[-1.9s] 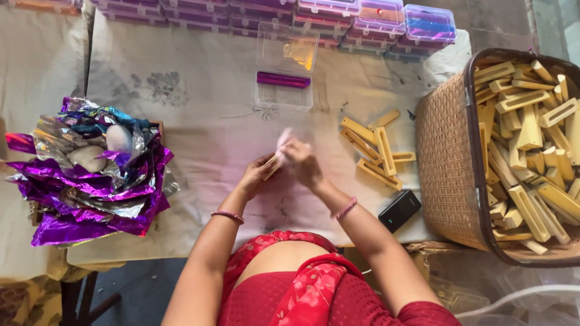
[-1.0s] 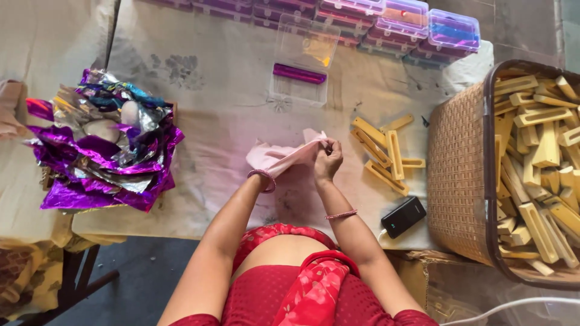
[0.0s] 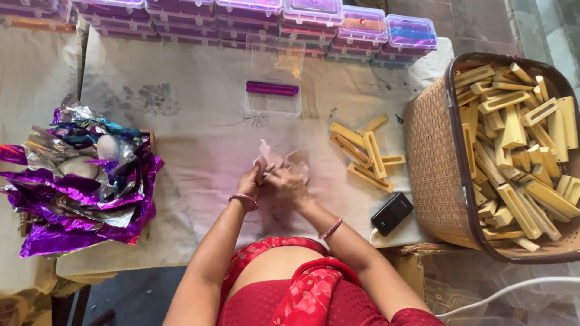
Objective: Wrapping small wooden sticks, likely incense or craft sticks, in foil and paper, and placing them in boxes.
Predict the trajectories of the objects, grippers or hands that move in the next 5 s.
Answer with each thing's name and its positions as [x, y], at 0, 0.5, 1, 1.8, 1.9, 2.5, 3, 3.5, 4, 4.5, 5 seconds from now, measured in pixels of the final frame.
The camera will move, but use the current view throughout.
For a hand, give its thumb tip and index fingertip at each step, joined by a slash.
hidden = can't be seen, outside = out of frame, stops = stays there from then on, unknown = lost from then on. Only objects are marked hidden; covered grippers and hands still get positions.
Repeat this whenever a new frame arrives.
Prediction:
pink cloth: [279, 163] [286, 166] [307, 157] [281, 167] [282, 160] [290, 159] [285, 164] [289, 171] [292, 174] stops
slotted wooden stick: [270, 168] [286, 164] [280, 168] [285, 161] [284, 161] [278, 165] [281, 165] [286, 166] stops
right hand: [277, 184]/[266, 176] [275, 181]/[271, 176] [310, 154]/[310, 154] [269, 189]/[260, 172] [275, 184]/[263, 168] [283, 181]/[271, 165] [278, 185]/[269, 168] [275, 187]/[268, 172] [276, 186]/[270, 174] [277, 188]/[272, 178] [276, 190]/[273, 182]

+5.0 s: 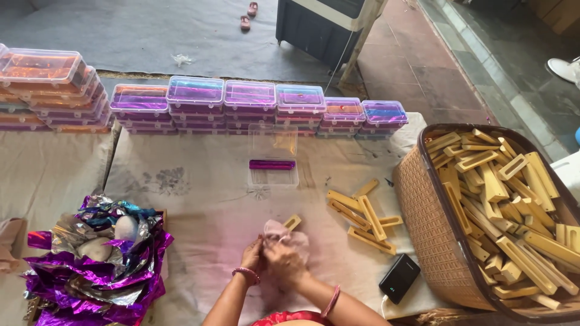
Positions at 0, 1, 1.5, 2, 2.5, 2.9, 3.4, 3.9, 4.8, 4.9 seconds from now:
pink cloth: [286, 238] [282, 233] [289, 224] [353, 204] [283, 225] [318, 213] [316, 216] [348, 216] [356, 210] [356, 205]
slotted wooden stick: [349, 216] [349, 216] [349, 216] [345, 216] [297, 236] [290, 237] [289, 238] [281, 244] [291, 232] [291, 230]
left hand: [261, 237]/[271, 236] [259, 232]/[270, 232] [261, 233]/[268, 230] [264, 228]/[263, 222] [271, 231]/[280, 231] [275, 236]/[280, 233] [281, 242]/[282, 236] [273, 228]/[267, 220] [274, 247]/[280, 234] [274, 247]/[280, 233]
right hand: [271, 254]/[268, 246] [268, 247]/[263, 237] [276, 238]/[270, 229] [343, 218]/[344, 206] [284, 247]/[278, 238] [307, 240]/[304, 221] [315, 234]/[303, 222] [293, 246]/[289, 235] [336, 220]/[339, 206] [345, 218]/[344, 203]

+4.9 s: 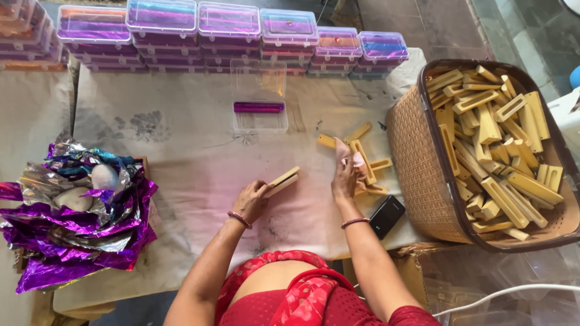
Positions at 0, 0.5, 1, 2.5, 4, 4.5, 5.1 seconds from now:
pink cloth: [350, 158] [265, 182] [289, 162] [288, 187] [272, 175] [297, 165] [272, 171]
slotted wooden stick: [282, 178] [284, 176] [274, 181] hidden [269, 187] [278, 177] [283, 175]
slotted wooden stick: [283, 184] [285, 180] [275, 186] hidden [270, 192] [279, 182] [283, 181]
left hand: [265, 201]/[271, 187] [263, 197]/[265, 188] [265, 196]/[263, 182] [310, 200]/[318, 183] [324, 234]/[329, 189] [258, 186]/[262, 177] [269, 190]/[264, 177]
right hand: [337, 171]/[337, 156] [270, 188]/[269, 176] [292, 173]/[289, 163] [299, 177]/[295, 164] [283, 191]/[278, 172] [304, 183]/[299, 167] [288, 183]/[277, 169]

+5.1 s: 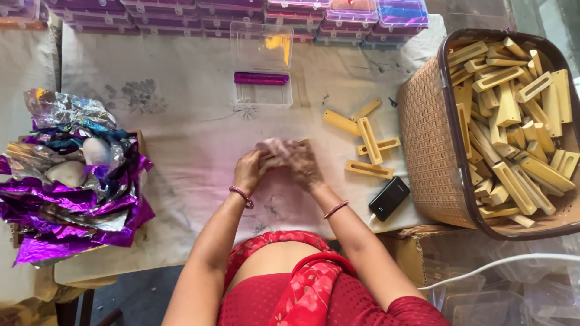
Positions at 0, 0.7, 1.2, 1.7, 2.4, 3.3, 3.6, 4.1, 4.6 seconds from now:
pink cloth: [275, 149] [270, 147] [287, 154] [264, 147] [295, 131] [300, 135] [285, 151] [311, 141] [280, 140]
slotted wooden stick: [285, 152] [275, 160] [279, 149] [283, 136] [276, 163] [278, 174] [289, 153] [289, 172] [287, 138]
slotted wooden stick: [285, 158] [275, 166] [282, 152] [289, 138] [280, 166] [283, 177] [294, 155] [293, 175] [292, 140]
left hand: [271, 167]/[265, 154] [268, 170]/[270, 161] [277, 172]/[279, 158] [271, 152]/[281, 145] [274, 157]/[284, 147] [279, 163]/[289, 152] [277, 166]/[286, 153] [289, 167]/[296, 156] [273, 150]/[284, 138]
right hand: [291, 161]/[280, 146] [284, 167]/[277, 150] [296, 165]/[290, 153] [266, 175]/[268, 148] [279, 157]/[289, 134] [295, 138]/[294, 122] [271, 170]/[270, 158] [309, 135]/[306, 139] [269, 152]/[280, 129]

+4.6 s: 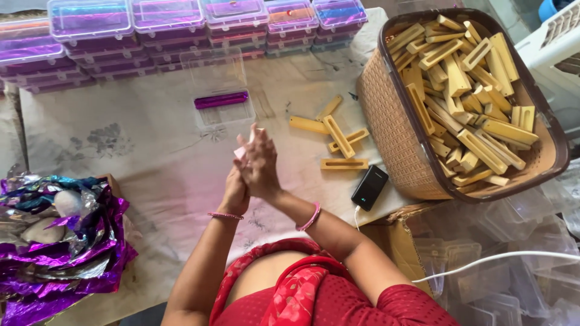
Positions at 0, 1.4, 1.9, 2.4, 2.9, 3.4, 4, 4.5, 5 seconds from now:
pink cloth: [245, 148] [242, 168] [256, 139] [257, 170] [220, 171] [280, 156] [255, 169] [222, 165] [266, 155]
slotted wooden stick: [253, 145] [262, 173] [244, 149] [243, 174] [258, 162] [252, 170] [245, 177] [255, 167] [249, 173]
slotted wooden stick: [258, 146] [266, 175] [250, 148] [244, 180] [260, 167] [254, 175] [248, 182] [257, 172] [251, 179]
left hand: [242, 159]/[250, 146] [254, 170]/[261, 161] [246, 161]/[241, 144] [232, 176]/[214, 155] [234, 186]/[233, 176] [237, 189]/[233, 174] [239, 193]/[233, 179] [232, 189]/[230, 178] [237, 191]/[232, 178]
right hand: [237, 162]/[242, 137] [252, 183]/[247, 166] [255, 165]/[258, 150] [265, 187]/[257, 170] [235, 179]/[227, 166] [273, 155]/[268, 146] [262, 181]/[248, 166] [239, 182]/[236, 164] [268, 170]/[265, 155]

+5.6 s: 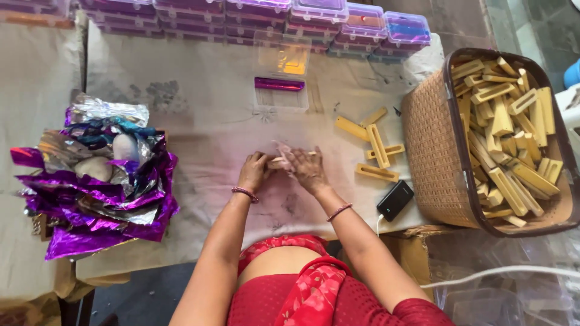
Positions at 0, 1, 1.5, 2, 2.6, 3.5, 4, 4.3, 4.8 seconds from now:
pink cloth: [285, 157] [292, 154] [298, 152] [262, 162] [262, 161] [272, 158] [260, 154] [294, 151] [276, 160]
slotted wooden stick: [279, 160] [280, 162] [290, 160] [285, 160] [284, 158] [272, 176] [283, 154] [286, 164] [292, 157]
slotted wooden stick: [279, 166] [280, 167] [290, 165] [291, 161] [292, 161] [276, 181] [290, 158] [288, 169] [294, 163]
left hand: [273, 170]/[272, 157] [270, 173]/[270, 160] [283, 171]/[283, 157] [272, 169]/[279, 172] [268, 169]/[273, 173] [272, 165]/[276, 173] [271, 174]/[270, 166] [274, 179]/[277, 164] [272, 179]/[267, 151]
right hand: [288, 172]/[284, 151] [293, 171]/[291, 147] [301, 161]/[298, 144] [273, 171]/[265, 160] [268, 176]/[267, 155] [280, 172]/[277, 155] [276, 168]/[271, 154] [302, 164]/[300, 150] [276, 174]/[275, 159]

